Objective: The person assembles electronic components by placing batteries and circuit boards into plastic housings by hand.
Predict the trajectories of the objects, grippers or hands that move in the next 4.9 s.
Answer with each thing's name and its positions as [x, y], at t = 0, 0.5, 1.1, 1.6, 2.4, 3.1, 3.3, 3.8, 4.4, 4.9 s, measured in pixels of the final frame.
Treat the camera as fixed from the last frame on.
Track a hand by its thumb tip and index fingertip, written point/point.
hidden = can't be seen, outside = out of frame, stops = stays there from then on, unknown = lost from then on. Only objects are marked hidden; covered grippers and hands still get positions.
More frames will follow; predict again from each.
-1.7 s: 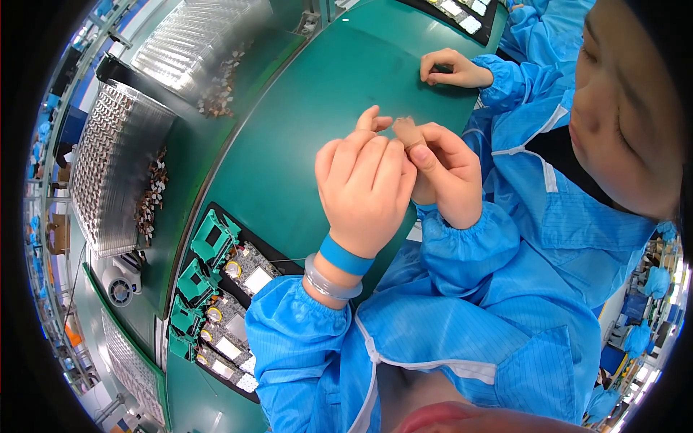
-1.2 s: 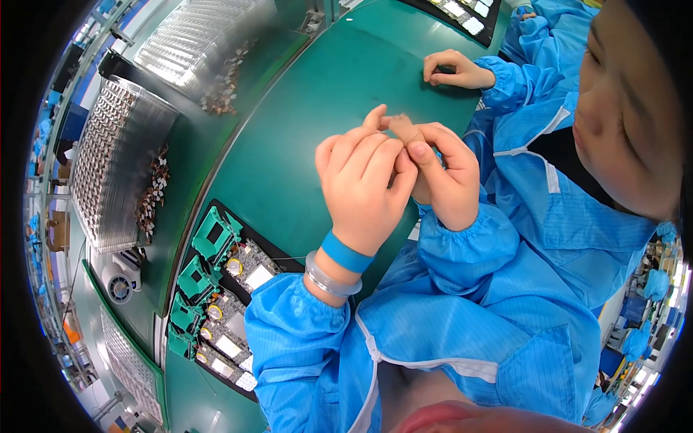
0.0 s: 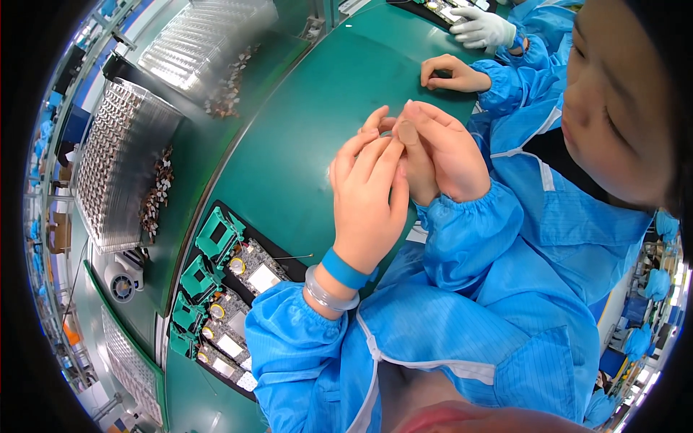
black tray of circuit boards: [235, 303] [235, 303] [235, 303] [241, 308] [256, 288] [284, 269] stops
black tray of circuit boards: hidden hidden outside outside outside [193, 413] [197, 409] [201, 403] [193, 417] [187, 427]
left hand: [399, 169]/[402, 146] [391, 193]/[391, 158] [202, 372]/[191, 376] [222, 358]/[209, 351] [175, 400]/[159, 390] [180, 430]/[176, 432] [184, 425]/[183, 426] [190, 427]/[192, 425] [189, 427]/[187, 424] outside/[181, 432]
right hand: [414, 104]/[395, 117] [416, 106]/[390, 127] [379, 195]/[381, 138] [277, 272]/[274, 228] [231, 376]/[208, 365] [223, 388]/[213, 385] [219, 382]/[212, 379] [223, 405]/[213, 403] [209, 426]/[199, 415] [193, 431]/[181, 426]

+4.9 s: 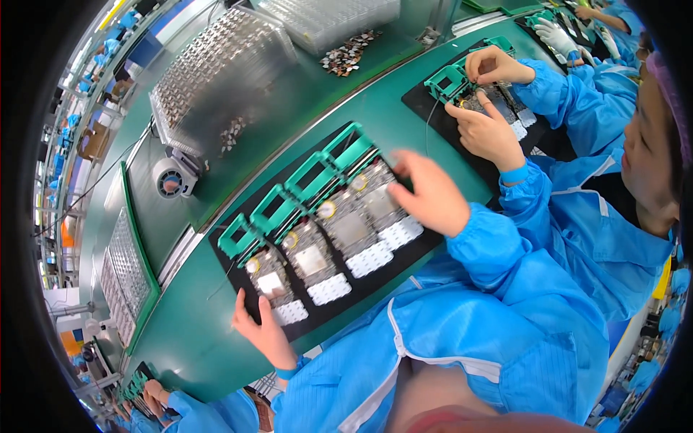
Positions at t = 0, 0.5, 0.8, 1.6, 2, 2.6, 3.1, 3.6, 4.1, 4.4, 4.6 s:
circuit board with green housing: [263, 273] [264, 263] [260, 254] [256, 256] [257, 258] [258, 257] [258, 261] [255, 256] [249, 257] stops
small flex-cable component: hidden hidden hidden [222, 189] [240, 239] [242, 241] [245, 242] hidden hidden hidden hidden
small flex-cable component: hidden hidden hidden hidden hidden hidden hidden hidden [240, 166] [273, 198] [276, 213]
left hand: [261, 300]/[242, 292] [265, 257]/[243, 261] [258, 245]/[242, 249] [253, 246]/[244, 239] [253, 247]/[244, 242] [252, 247]/[244, 242] [247, 245]/[242, 244] [260, 250]/[241, 249] [320, 245]/[287, 239] [301, 232]/[285, 223] [292, 231]/[283, 221]
right hand: [397, 182]/[404, 147] [289, 132]/[278, 78] [253, 128]/[255, 119] [230, 181]/[227, 175] [246, 236]/[240, 234] [252, 238]/[241, 235] [249, 232]/[230, 227] [240, 153]/[236, 152] [243, 165]/[240, 163] [283, 194]/[273, 191] [286, 208]/[275, 204]

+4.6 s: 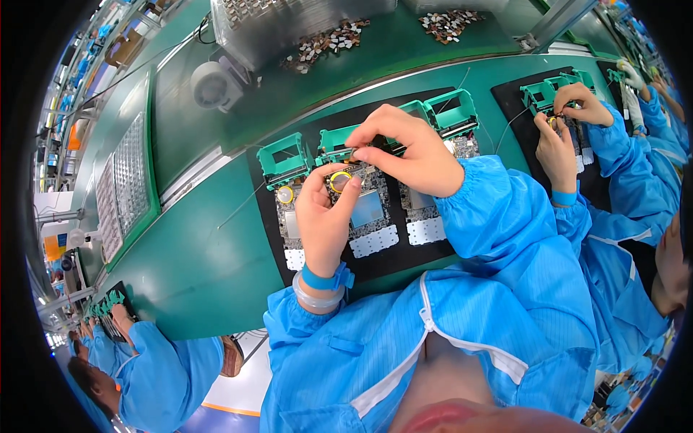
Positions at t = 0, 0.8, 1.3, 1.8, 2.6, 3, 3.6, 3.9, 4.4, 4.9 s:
circuit board with green housing: [360, 192] [364, 189] [363, 189] [364, 194] [375, 182] stops
left hand: [357, 181]/[347, 166] [358, 180]/[348, 166] [360, 180]/[349, 165] [355, 173]/[347, 169] [429, 191]/[400, 166] [446, 185]/[415, 178] [490, 205]/[455, 230] [478, 194]/[450, 209] [487, 163]/[494, 146] [464, 139]/[501, 98]
right hand: [364, 154]/[353, 146] [366, 163]/[357, 157] [368, 164]/[357, 157] [368, 171]/[346, 140] [453, 186]/[445, 180] [440, 217]/[444, 183] [466, 244]/[479, 215] [466, 233]/[473, 209] [442, 178]/[435, 183] [451, 139]/[439, 157]

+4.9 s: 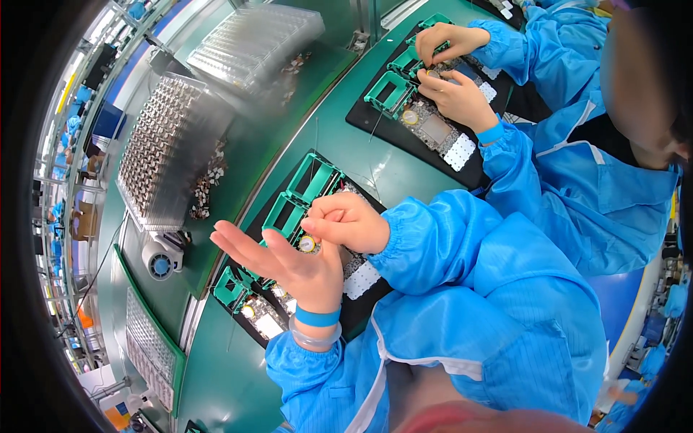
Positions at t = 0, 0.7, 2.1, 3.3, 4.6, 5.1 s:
black tray of circuit boards: [303, 262] [303, 262] [303, 262] [303, 262] [311, 266] [324, 248]
left hand: [314, 216]/[258, 221] [321, 212]/[287, 188] [235, 214]/[274, 250] [298, 295]/[312, 322] [237, 325]/[242, 337] [246, 322]/[250, 332]
right hand: [303, 225]/[313, 237] [312, 213]/[319, 235] [337, 161]/[337, 178] [322, 176]/[324, 192] [332, 246]/[341, 250] [303, 335]/[311, 330]

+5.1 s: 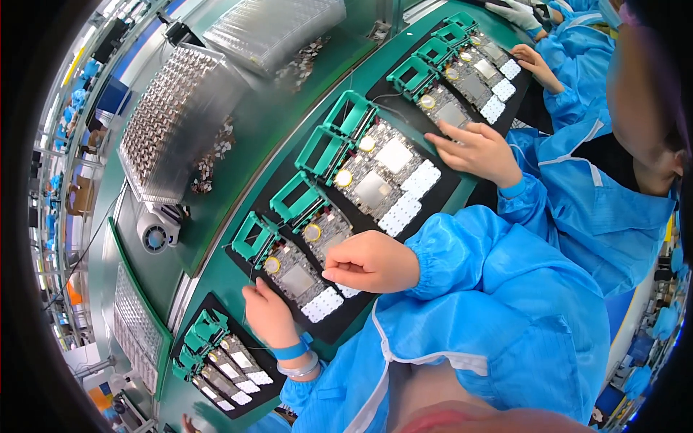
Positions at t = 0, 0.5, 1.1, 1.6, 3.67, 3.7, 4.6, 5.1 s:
black tray of circuit boards: [341, 211] [330, 218] [310, 233] [273, 292] stops
black tray of circuit boards: [222, 363] [222, 363] [222, 363] [201, 373] [232, 352] stops
circuit board with green housing: [200, 384] [200, 384] [200, 384] [200, 384] [187, 383] [187, 383] [185, 386] [181, 384]
left hand: [259, 279]/[260, 292] [273, 285]/[267, 278] [209, 361]/[197, 356] [188, 381]/[188, 382] [182, 376]/[178, 372] [182, 376]/[177, 372] [181, 377]/[177, 374] [176, 380]/[173, 378]
right hand: [329, 277]/[336, 274] [291, 302]/[270, 284] [296, 277]/[276, 255] [281, 339]/[260, 336] [168, 376]/[164, 376] [169, 376]/[165, 376] [178, 376]/[168, 379] [153, 322]/[144, 311]

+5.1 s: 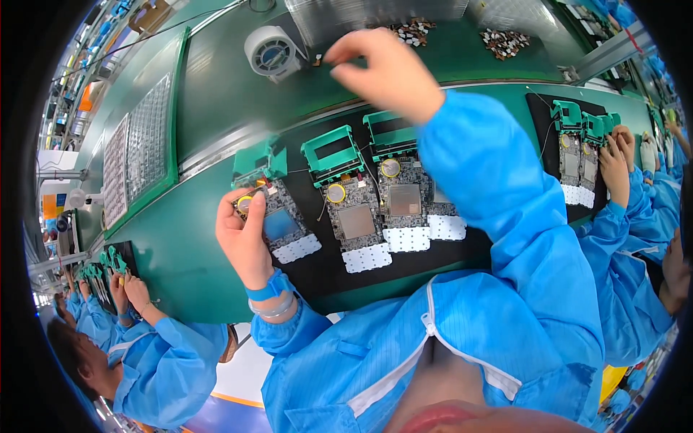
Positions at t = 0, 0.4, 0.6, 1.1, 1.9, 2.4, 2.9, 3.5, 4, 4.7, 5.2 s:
circuit board with green housing: [348, 199] [348, 199] [348, 199] [348, 199] [348, 192] [348, 194] [351, 196] [350, 195] [349, 202] [328, 207] [342, 201]
small flex-cable component: hidden [363, 64] [363, 64] [352, 130] [394, 145] [381, 151] [346, 172] [341, 170] [346, 180] hidden hidden
left hand: [257, 195]/[249, 189] [260, 188]/[255, 178] [259, 189]/[253, 182] [332, 198]/[302, 200] [342, 184]/[325, 172] [346, 186]/[330, 174] [349, 189]/[333, 177] [349, 189]/[332, 176] [346, 183]/[330, 180] [332, 197]/[304, 198] [419, 179]/[390, 172]
right hand: [338, 79]/[332, 59] [373, 62]/[376, 55] [366, 64]/[367, 55] [360, 126]/[346, 124] [398, 130]/[381, 141] [393, 143]/[376, 149] [356, 169]/[344, 164] [352, 169]/[343, 161] [362, 181]/[339, 164] [380, 60]/[382, 53] [418, 108]/[411, 99]

